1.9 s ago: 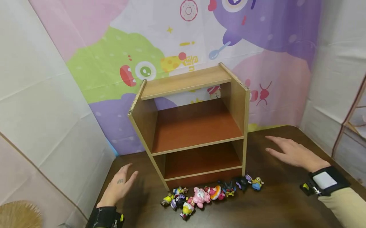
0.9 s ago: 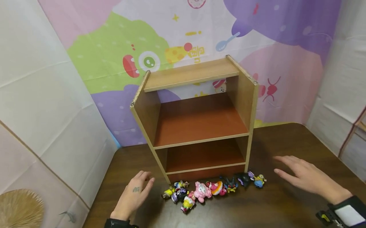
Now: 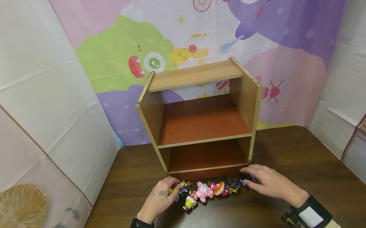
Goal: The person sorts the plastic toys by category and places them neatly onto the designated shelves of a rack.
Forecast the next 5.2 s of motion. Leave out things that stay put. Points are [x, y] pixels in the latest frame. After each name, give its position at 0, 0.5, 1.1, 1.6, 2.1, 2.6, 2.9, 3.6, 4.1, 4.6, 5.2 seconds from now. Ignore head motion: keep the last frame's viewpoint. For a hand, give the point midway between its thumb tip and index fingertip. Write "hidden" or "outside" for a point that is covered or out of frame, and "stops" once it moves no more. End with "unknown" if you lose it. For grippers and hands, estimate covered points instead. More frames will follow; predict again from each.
pink long-eared toy figure: [204, 191] [204, 191] [204, 191] [203, 192] [204, 191] [204, 192] [204, 190] [201, 186] [204, 182] [207, 174] [208, 169]
left hand: [180, 181] [192, 186] [197, 190] [197, 192] [197, 189] [198, 187] [197, 187] [196, 181] [197, 176] [202, 172] [203, 167]
right hand: [236, 173] [216, 178] [203, 184] [200, 188] [200, 189] [200, 188] [200, 186] [198, 183] [202, 175] [203, 172] [205, 167]

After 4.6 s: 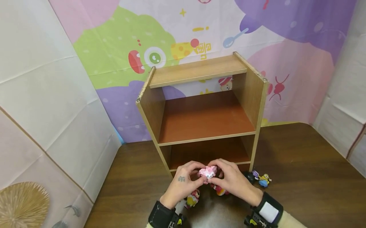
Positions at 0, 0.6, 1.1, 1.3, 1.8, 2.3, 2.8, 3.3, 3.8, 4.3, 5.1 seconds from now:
pink long-eared toy figure: [208, 172] [209, 168] [209, 165] [209, 164] [208, 161] [209, 159] [208, 157] [208, 154] stops
left hand: [204, 171] [205, 166] [206, 163] [206, 162] [205, 160] [206, 157] [203, 154] [203, 153] stops
right hand: [205, 171] [207, 166] [207, 163] [208, 161] [207, 158] [208, 156] [207, 153] [207, 151] stops

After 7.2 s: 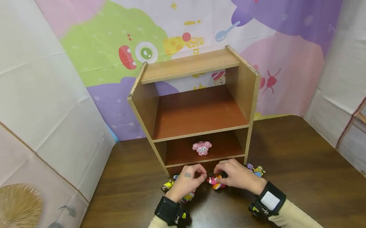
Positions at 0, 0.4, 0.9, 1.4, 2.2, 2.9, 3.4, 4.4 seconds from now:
left hand: [203, 173] [206, 177] [208, 180] [210, 182] [211, 181] [209, 178] stops
right hand: [211, 174] [211, 177] [211, 181] [212, 184] [212, 182] [210, 178] [210, 176] [214, 179]

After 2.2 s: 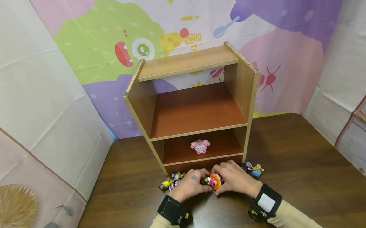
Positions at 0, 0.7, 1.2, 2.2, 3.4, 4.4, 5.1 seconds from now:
magenta bear toy with orange base: [214, 182] [212, 178] [214, 177] [214, 179] [213, 179] [216, 168] [223, 162]
left hand: [209, 179] [207, 177] [208, 175] [209, 176] [208, 177] [211, 167] [218, 160]
right hand: [210, 181] [209, 176] [209, 175] [212, 178] [212, 178] [214, 167] [221, 161]

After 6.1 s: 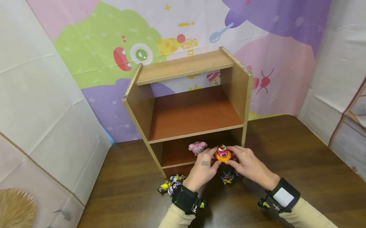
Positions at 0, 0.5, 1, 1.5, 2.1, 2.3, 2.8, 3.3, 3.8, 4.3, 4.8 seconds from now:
magenta bear toy with orange base: [223, 153] [224, 151] [224, 149] [224, 147] [225, 144] stops
left hand: [218, 152] [218, 150] [219, 148] [219, 145] [219, 144] [219, 143] [218, 143] [218, 142] [216, 143] [214, 145] [214, 155]
right hand: [221, 154] [222, 152] [223, 149] [223, 147] [224, 145] [224, 144] [224, 145] [224, 145] [223, 144] [224, 148] [227, 153]

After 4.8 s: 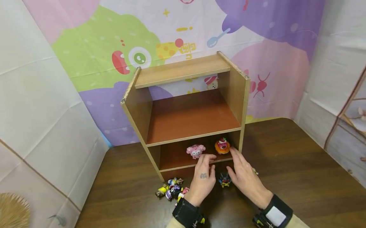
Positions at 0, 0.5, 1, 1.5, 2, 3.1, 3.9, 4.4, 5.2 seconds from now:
pink bear toy with yellow and white outfit: [182, 195] [182, 195] [182, 195] [182, 195] [182, 195] [188, 189] [192, 187] stops
left hand: [212, 158] [201, 169] [192, 172] [185, 176] [186, 183] [192, 184] [193, 180] [192, 179] [191, 184]
right hand: [225, 155] [222, 162] [214, 168] [201, 174] [195, 186] stops

